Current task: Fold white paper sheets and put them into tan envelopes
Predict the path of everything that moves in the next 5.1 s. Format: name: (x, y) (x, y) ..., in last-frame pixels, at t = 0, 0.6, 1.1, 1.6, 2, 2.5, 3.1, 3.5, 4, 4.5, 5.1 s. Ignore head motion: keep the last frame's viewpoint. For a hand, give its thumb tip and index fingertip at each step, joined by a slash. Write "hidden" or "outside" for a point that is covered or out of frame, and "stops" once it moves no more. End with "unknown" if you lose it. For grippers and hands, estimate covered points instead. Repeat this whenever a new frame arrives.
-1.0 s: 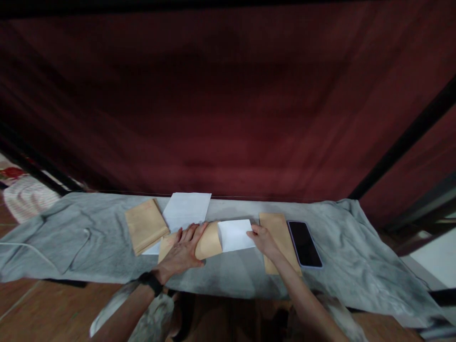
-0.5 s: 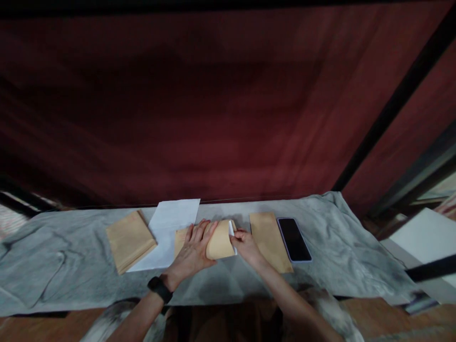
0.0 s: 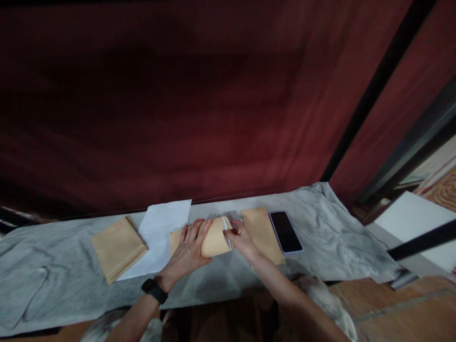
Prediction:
tan envelope: (202, 240) (201, 231) (200, 236) (209, 230) (216, 236) stops
left hand: (208, 255)/(209, 222) (200, 256)/(201, 253) unknown
right hand: (224, 233)/(226, 226) (224, 235)/(224, 234) (219, 240)/(221, 240) (230, 240)/(231, 237) (223, 257)/(220, 242) (222, 258)/(220, 242) (223, 258)/(220, 243) (231, 248)/(222, 248) (228, 245)/(221, 246) (218, 223)/(219, 212) (224, 242)/(223, 231)

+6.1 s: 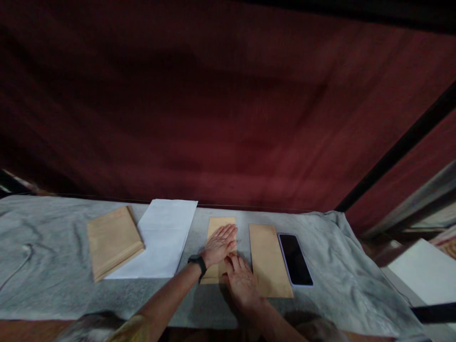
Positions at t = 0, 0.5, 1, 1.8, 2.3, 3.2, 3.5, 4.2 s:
tan envelope: (220, 249) (222, 247) (221, 247) (232, 238) (220, 245) stops
left hand: (236, 243)/(239, 231) (214, 275)/(214, 257) (217, 271)/(210, 253) (226, 263)/(217, 251) (203, 270)/(206, 255) (234, 241)/(238, 228) (229, 261)/(235, 246) (223, 303)/(232, 280)
right hand: (227, 274)/(224, 259) (227, 275)/(224, 259) (225, 276)/(223, 261) (231, 263)/(226, 269) (222, 286)/(221, 265) (220, 299)/(219, 271) (234, 283)/(221, 280) (222, 259)/(222, 242)

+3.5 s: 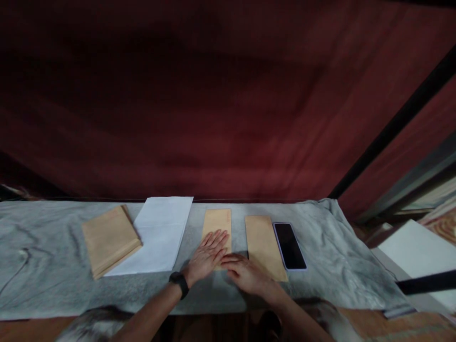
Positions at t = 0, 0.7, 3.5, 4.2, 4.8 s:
tan envelope: (216, 238) (215, 238) (262, 248) stops
white paper sheet: (158, 235) (158, 235) (158, 235) (149, 238) (153, 236)
left hand: (225, 252)/(230, 237) (220, 291)/(228, 269) (171, 268)/(159, 259) (149, 272)/(157, 265) (156, 269)/(165, 264)
right hand: (230, 272)/(217, 270) (218, 250)/(218, 234) (268, 281)/(255, 264) (263, 281)/(255, 261) (261, 282)/(256, 264)

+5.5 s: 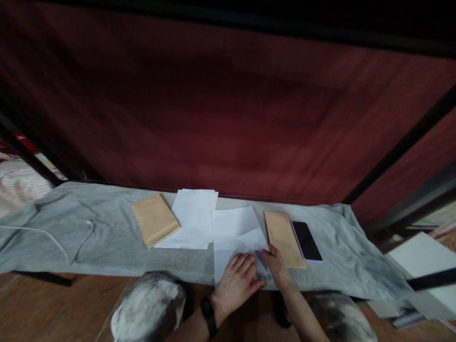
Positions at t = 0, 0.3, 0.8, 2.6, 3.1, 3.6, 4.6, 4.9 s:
white paper sheet: (239, 243) (249, 245) (239, 240) stops
left hand: (257, 277)/(258, 266) (220, 235)/(223, 230) (219, 241)/(223, 232) (238, 224)/(240, 214) (234, 237)/(234, 224) (224, 259)/(223, 242) (234, 240)/(231, 227) (236, 227)/(233, 217)
right hand: (260, 247)/(258, 248) (271, 249)/(269, 248) unknown

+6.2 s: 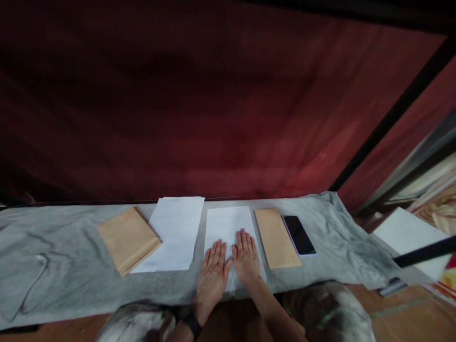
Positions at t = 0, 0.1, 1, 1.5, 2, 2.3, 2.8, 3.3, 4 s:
white paper sheet: (231, 246) (231, 246) (231, 246) (228, 250) (227, 242) (228, 235) (228, 241) (228, 245) (227, 245)
left hand: (228, 262)/(226, 245) (223, 267)/(220, 248) (212, 293)/(220, 272) (204, 294)/(215, 285) (203, 256)/(202, 243) (204, 250)/(204, 237) (204, 250)/(201, 235) (204, 253)/(208, 243) (221, 249)/(219, 234)
right hand: (235, 247)/(238, 233) (237, 252)/(242, 237) (249, 289)/(251, 266) (268, 286)/(257, 270) (256, 249)/(254, 247) (250, 247)/(250, 246) (253, 250)/(254, 238) (255, 253)/(251, 241) (230, 243)/(233, 230)

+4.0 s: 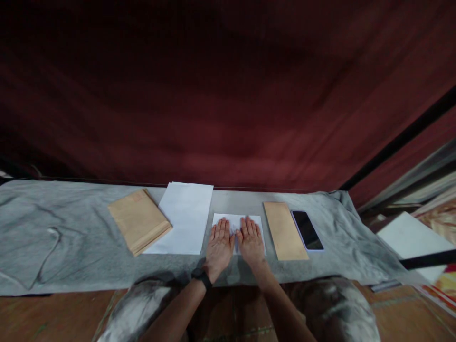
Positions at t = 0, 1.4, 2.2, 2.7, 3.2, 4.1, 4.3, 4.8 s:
left hand: (231, 237)/(229, 223) (234, 242)/(233, 225) (244, 235)/(243, 221) (227, 234)/(223, 220) (223, 234)/(222, 222) (220, 230)/(216, 212) (219, 231)/(217, 211) (231, 232)/(234, 218)
right hand: (239, 233)/(243, 220) (244, 249)/(247, 233) (246, 249)/(251, 234) (245, 249)/(253, 233) (243, 251)/(249, 234) (257, 245)/(248, 248) (256, 258)/(246, 260) (238, 229)/(236, 219)

